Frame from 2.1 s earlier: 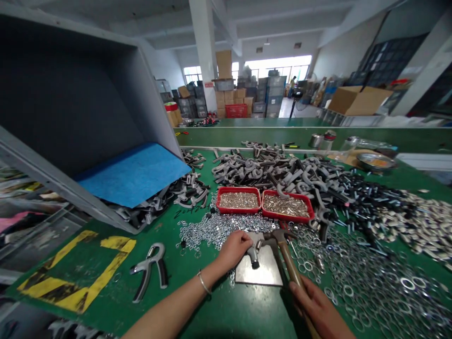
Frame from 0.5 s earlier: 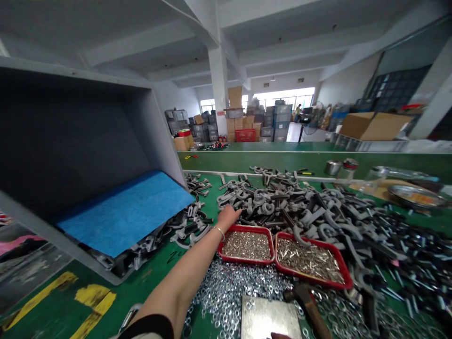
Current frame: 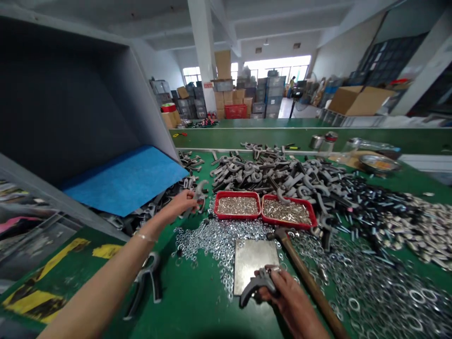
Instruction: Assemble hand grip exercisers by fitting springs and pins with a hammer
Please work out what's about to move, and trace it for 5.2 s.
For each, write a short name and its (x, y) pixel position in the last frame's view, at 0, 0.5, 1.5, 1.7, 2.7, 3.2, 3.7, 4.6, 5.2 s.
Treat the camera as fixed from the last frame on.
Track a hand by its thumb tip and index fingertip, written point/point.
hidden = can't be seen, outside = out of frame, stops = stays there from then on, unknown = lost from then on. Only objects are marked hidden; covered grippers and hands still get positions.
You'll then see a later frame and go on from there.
wooden-handled hammer: (305, 275) (305, 275) (305, 275) (305, 275) (305, 275) (305, 275) (305, 275) (295, 264) (322, 262)
grey-black grip handle with spring: (257, 283) (270, 319) outside (278, 331) (255, 279) (259, 276) (258, 276) (261, 276) (262, 268)
grey-black hooked grip handle: (198, 196) (238, 308) (259, 331) (264, 322) (247, 264) (251, 261) (254, 253) (256, 249) (259, 253)
left hand: (200, 206)/(201, 203) (246, 301)/(250, 302) outside/(258, 338) outside/(264, 320) (273, 210)/(272, 210) (267, 231)/(271, 231) (255, 256)/(255, 259) (263, 268)/(263, 265) (260, 271)/(253, 243)
right hand: (276, 272)/(267, 273) (264, 307)/(265, 305) outside (265, 322)/(258, 316) (284, 208)/(282, 208) (276, 252)/(276, 258) (272, 253)/(272, 260) (299, 276)/(296, 273) (324, 266)/(317, 267)

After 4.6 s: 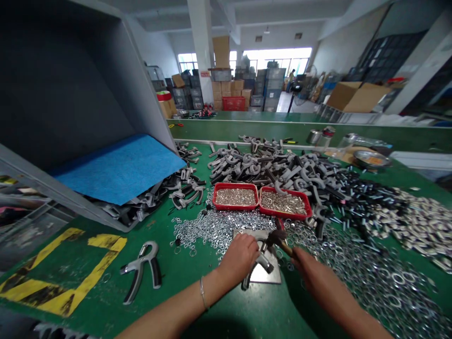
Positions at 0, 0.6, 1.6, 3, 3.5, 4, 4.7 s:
wooden-handled hammer: (290, 251) (316, 249) (338, 269) stops
grey-black grip handle with spring: (257, 263) (258, 255) (249, 266) hidden hidden (245, 265) (247, 269)
grey-black hooked grip handle: (253, 238) (256, 242) (263, 271) hidden hidden (260, 262) (263, 269)
red-handled awl: (280, 226) (280, 226) (270, 236) hidden hidden hidden (276, 233)
left hand: (260, 255)/(259, 252) (257, 258)/(251, 232) (253, 269)/(250, 251) (223, 196)/(224, 199) (231, 196)/(234, 192) (225, 189)/(224, 189) (254, 252)/(250, 253)
right hand: (294, 262)/(291, 260) (317, 253)/(311, 254) (264, 238)/(265, 241) unknown

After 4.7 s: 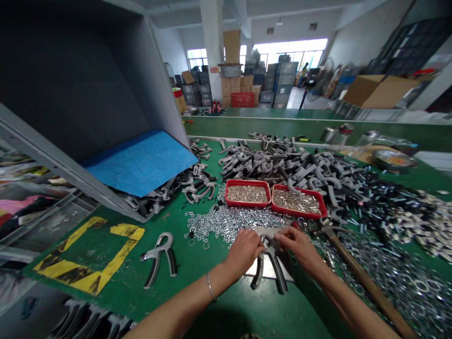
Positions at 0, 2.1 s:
left hand: (266, 248)/(262, 249) (249, 219)/(252, 217)

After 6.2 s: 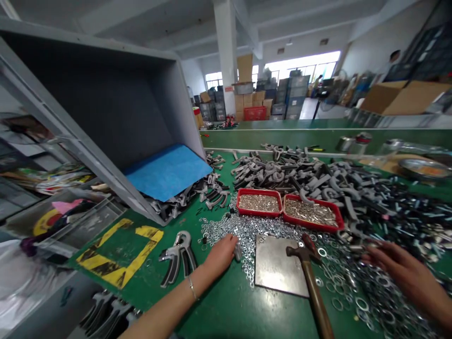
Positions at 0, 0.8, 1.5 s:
grey-black grip handle: (236, 250) (237, 254) (251, 266)
metal spring: (367, 248) (286, 244) (285, 245)
left hand: (229, 251)/(237, 247) (245, 251)/(245, 252) (265, 260)/(264, 258)
right hand: (361, 244)/(353, 243) (291, 240)/(291, 243) (288, 241)/(289, 242)

